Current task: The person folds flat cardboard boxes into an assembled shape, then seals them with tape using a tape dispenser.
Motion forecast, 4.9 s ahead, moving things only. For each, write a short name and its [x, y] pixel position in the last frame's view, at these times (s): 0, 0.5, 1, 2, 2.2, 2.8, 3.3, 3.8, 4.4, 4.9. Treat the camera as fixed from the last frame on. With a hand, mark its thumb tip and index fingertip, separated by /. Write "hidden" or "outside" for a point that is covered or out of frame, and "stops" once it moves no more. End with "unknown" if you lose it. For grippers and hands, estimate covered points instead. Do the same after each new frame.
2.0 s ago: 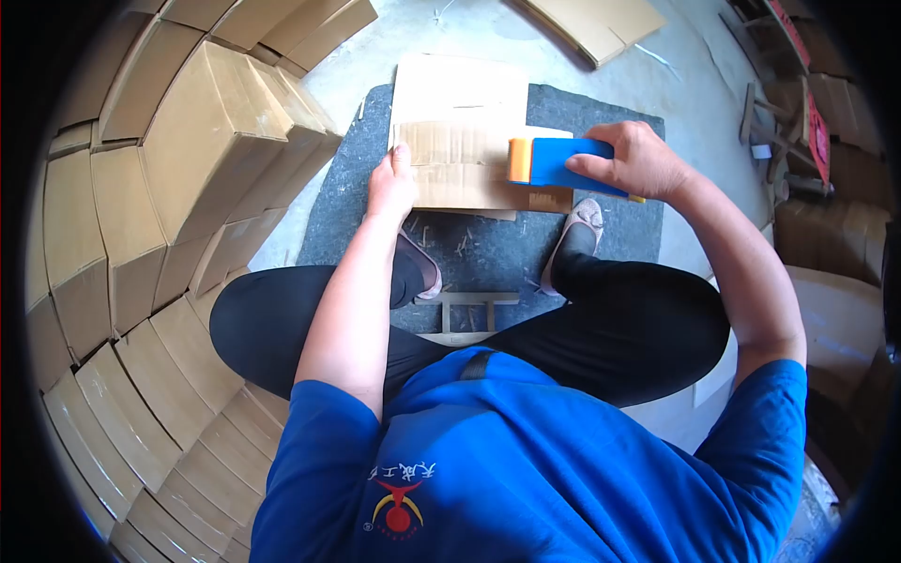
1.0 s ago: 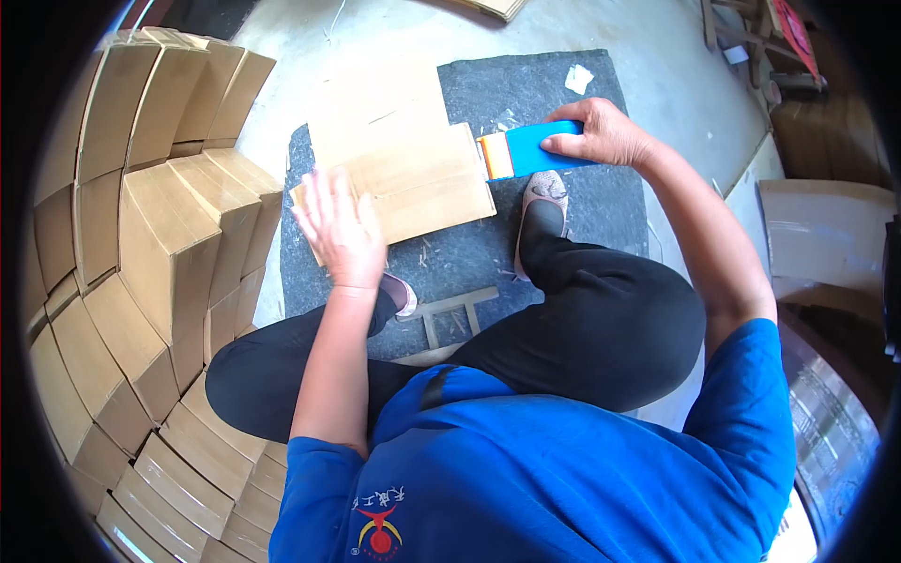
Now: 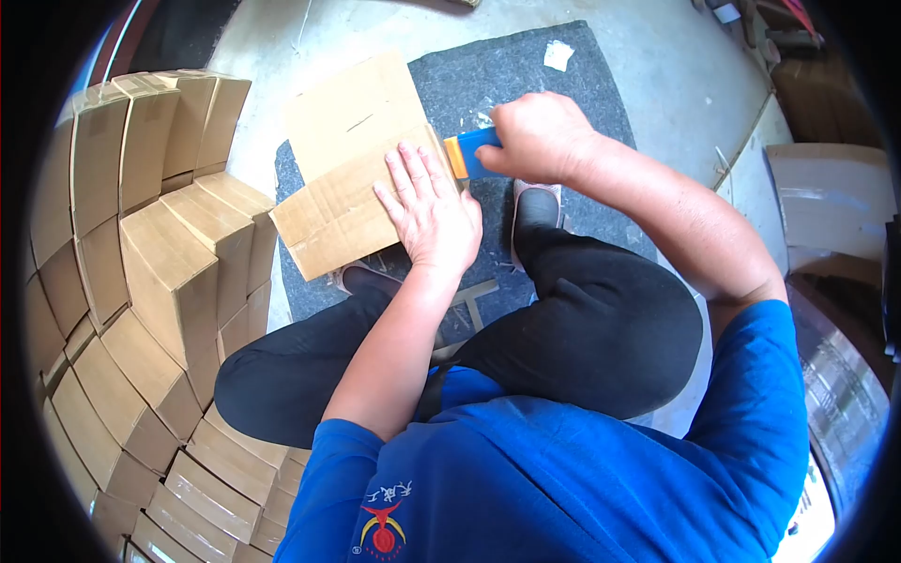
brown cardboard box: [363, 205] [367, 205] [361, 208] [366, 201] [371, 198] [256, 173] [146, 268] [144, 314] [134, 314] [134, 314]
blue and orange tape dispenser: [486, 152] [532, 116] [522, 109] stops
left hand: [465, 193]/[419, 148] [473, 208]/[421, 153] [466, 209]/[431, 148] [401, 222]/[355, 185] [313, 246]/[275, 235] [237, 347]/[220, 313] [216, 418]/[215, 393] [211, 371]/[191, 362] [232, 310]/[214, 297] [345, 239]/[330, 236]
right hand: [494, 153]/[514, 139] [506, 144]/[498, 122] [440, 135]/[440, 124] [418, 162]/[426, 116] [412, 165]/[423, 127] [378, 170]/[366, 144] [184, 320]/[145, 244] [126, 353]/[121, 305] [147, 279]/[164, 247] [347, 372]/[319, 310]

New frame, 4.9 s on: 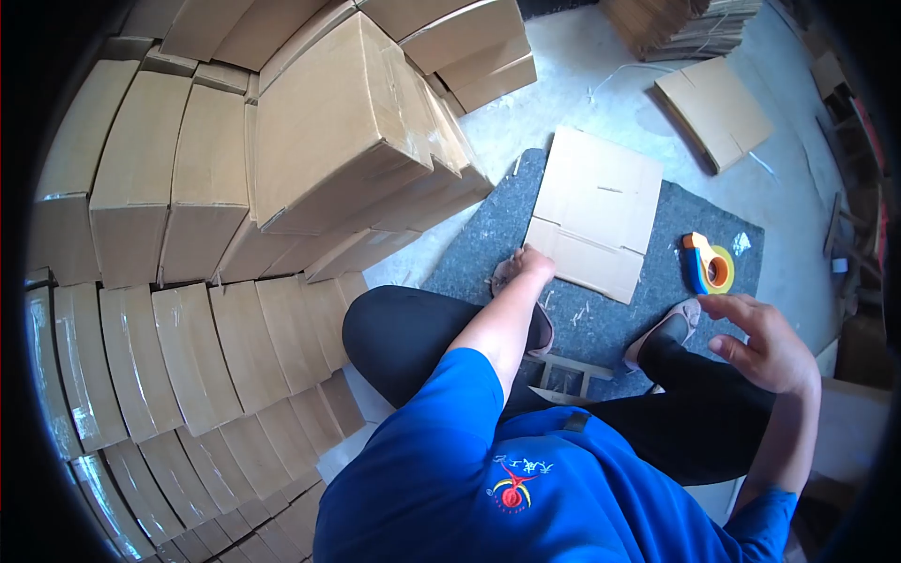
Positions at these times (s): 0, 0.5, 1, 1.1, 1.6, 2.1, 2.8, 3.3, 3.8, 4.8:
brown cardboard box: [593, 211] [601, 217] [619, 230] [625, 221] [644, 257] [654, 265] [624, 259] [626, 248] [621, 256] [629, 254]
left hand: [547, 260]/[529, 248] [557, 274]/[534, 259] [597, 286]/[589, 278] [607, 276]/[601, 261] [645, 343]/[635, 301] [657, 294]/[645, 296] [610, 244]/[603, 223] [639, 326]/[632, 313] [656, 256]/[659, 218] [645, 267]/[620, 219]
right hand: [709, 344]/[702, 299] [729, 325]/[724, 277] [733, 315]/[730, 271] [731, 301]/[729, 262] [642, 278]/[652, 269] [673, 284]/[681, 247] [654, 327]/[675, 291] [659, 323]/[673, 290] [657, 322]/[674, 290] [630, 319]/[655, 275]

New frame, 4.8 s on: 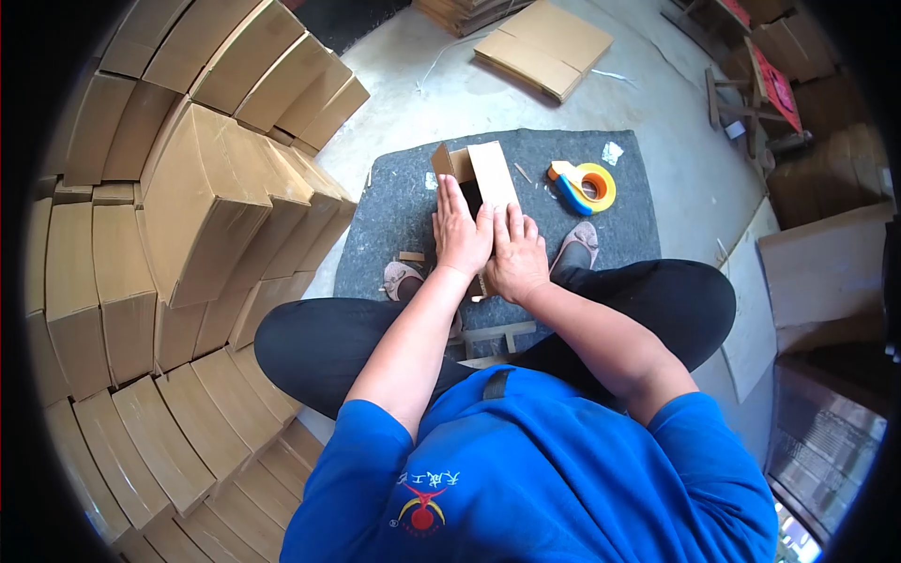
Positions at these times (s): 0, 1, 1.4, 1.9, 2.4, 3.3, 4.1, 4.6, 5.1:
blue and orange tape dispenser: [581, 186] [581, 186] [581, 186] [581, 186] [581, 186] [576, 166] [524, 129] [489, 145] [504, 146]
brown cardboard box: [476, 204] [473, 231] [475, 228] [471, 218] [468, 225] [467, 220] [481, 224] stops
left hand: [484, 205]/[443, 176] [469, 178]/[454, 180] [475, 188]/[458, 171] [489, 240]/[470, 203] [459, 223]/[458, 221] [459, 191]/[465, 200] [449, 115]/[466, 95] [428, 137]/[440, 139] [402, 187]/[407, 191]
right hand: [496, 259]/[500, 208] [504, 296]/[496, 230] [505, 295]/[496, 228] [520, 287]/[496, 231] [559, 111]/[557, 73] [575, 181]/[588, 182] [548, 157]/[544, 129] [501, 136]/[516, 137] [497, 129]/[521, 133]

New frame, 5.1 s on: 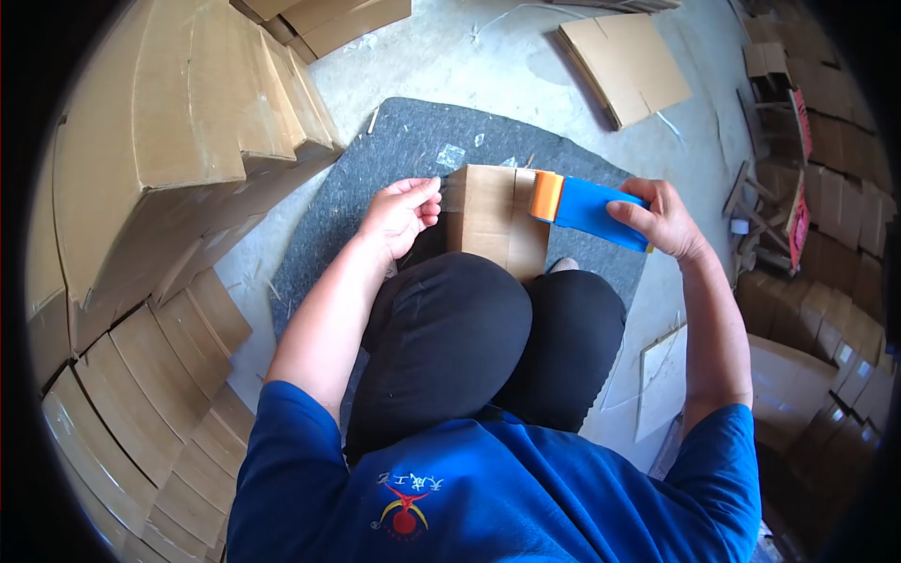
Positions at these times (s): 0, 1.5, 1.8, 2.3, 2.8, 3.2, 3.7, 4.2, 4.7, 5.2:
blue and orange tape dispenser: [591, 210] [632, 217] [623, 214] [587, 213] [570, 215] [671, 242] [652, 462] [591, 368] [579, 348] [570, 346]
left hand: [433, 179]/[434, 184] [526, 171]/[505, 171] [524, 168]/[504, 171] [503, 153]/[493, 162] [442, 175]/[439, 184] [528, 178]/[524, 168] [594, 506]/[628, 474] [440, 314]/[439, 312] [440, 296]/[439, 299] [447, 284]/[451, 289]
right hand: [612, 208]/[618, 209] [647, 213]/[649, 219] [635, 209]/[646, 215] [559, 218]/[571, 209] [545, 220]/[554, 213] [692, 255]/[685, 252] [681, 495]/[696, 433] [597, 374]/[611, 357] [587, 353]/[602, 340] [577, 350]/[594, 337]

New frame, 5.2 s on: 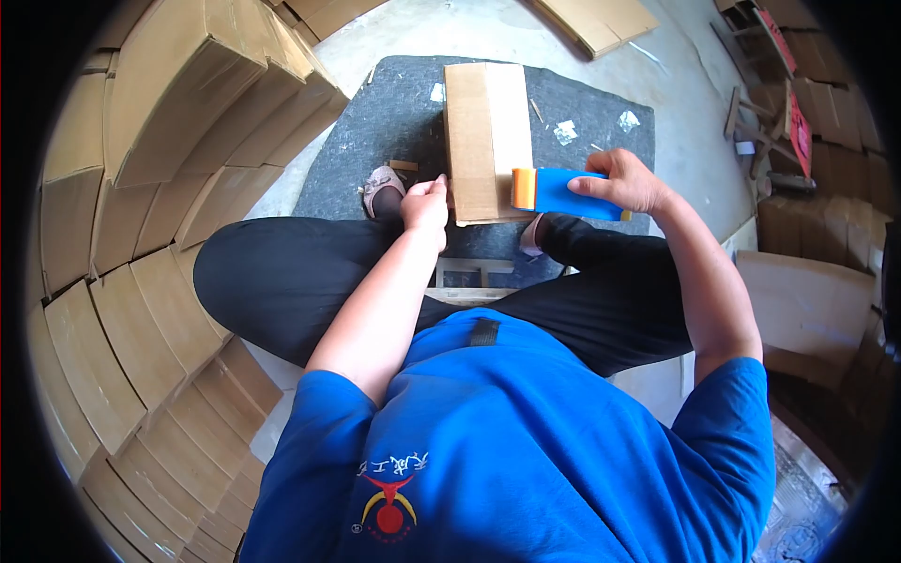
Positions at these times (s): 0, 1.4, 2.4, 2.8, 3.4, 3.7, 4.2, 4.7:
blue and orange tape dispenser: [566, 193] [545, 203] [544, 198] [541, 172] [523, 208] [518, 201] [490, 195] [456, 190]
brown cardboard box: [489, 142] [487, 143] [490, 142] [480, 115] [473, 136] [468, 128] [481, 124] [469, 108]
left hand: [444, 174]/[449, 183] [476, 225]/[452, 189] [481, 218]/[475, 218] [468, 174]/[459, 176] [460, 207]/[454, 206] [448, 193]/[440, 192] [423, 168]/[418, 161] [411, 143]/[407, 140]
right hand: [570, 186]/[592, 189] [538, 189]/[564, 194] [532, 187]/[560, 186] [535, 159]/[561, 163] [517, 193]/[546, 199] [512, 185]/[542, 190] [487, 178]/[514, 187] [466, 184]/[473, 208]

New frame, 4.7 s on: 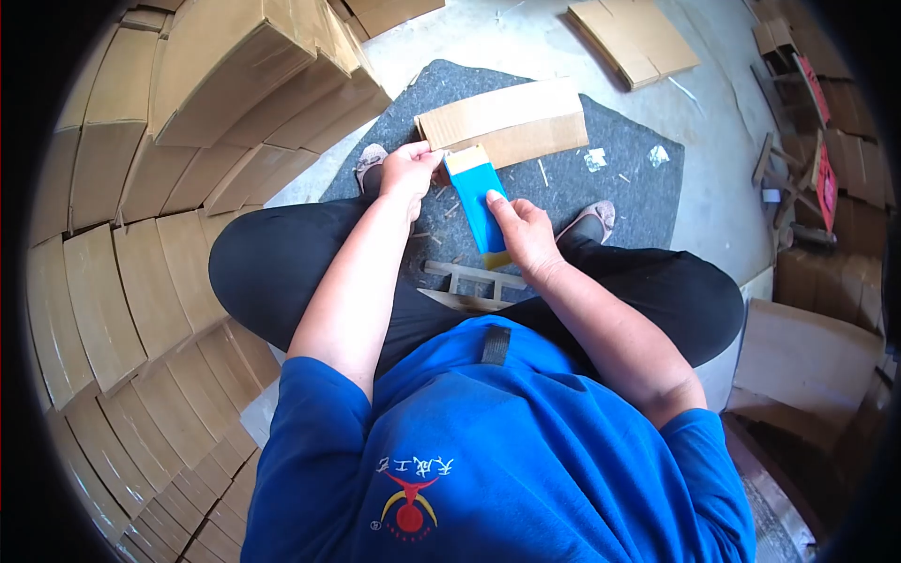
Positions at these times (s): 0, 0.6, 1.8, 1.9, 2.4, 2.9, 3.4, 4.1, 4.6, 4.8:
blue and orange tape dispenser: [480, 200] [465, 194] [480, 220] [479, 218] [466, 185] [472, 248] [447, 198] [547, 204] [569, 211] [559, 231]
brown cardboard box: [503, 124] [493, 117] [485, 102] [485, 103] [483, 102] [490, 106] [494, 102] [505, 92] [535, 90] [529, 109]
left hand: [444, 150]/[440, 146] [431, 139]/[432, 143] [424, 110]/[413, 114] [424, 113]/[414, 116] [422, 111]/[412, 118] [427, 115]/[404, 106] [455, 100]/[436, 75] [511, 147]/[493, 112] [566, 166]/[575, 144] [538, 70]/[537, 44]
right hand: [490, 195]/[493, 219] [472, 192]/[477, 214] [485, 217]/[492, 235] [485, 215]/[493, 234] [468, 151]/[476, 170] [456, 220]/[470, 216] [438, 168]/[460, 160] [537, 183]/[546, 173] [547, 175]/[556, 178] [538, 200]/[553, 205]

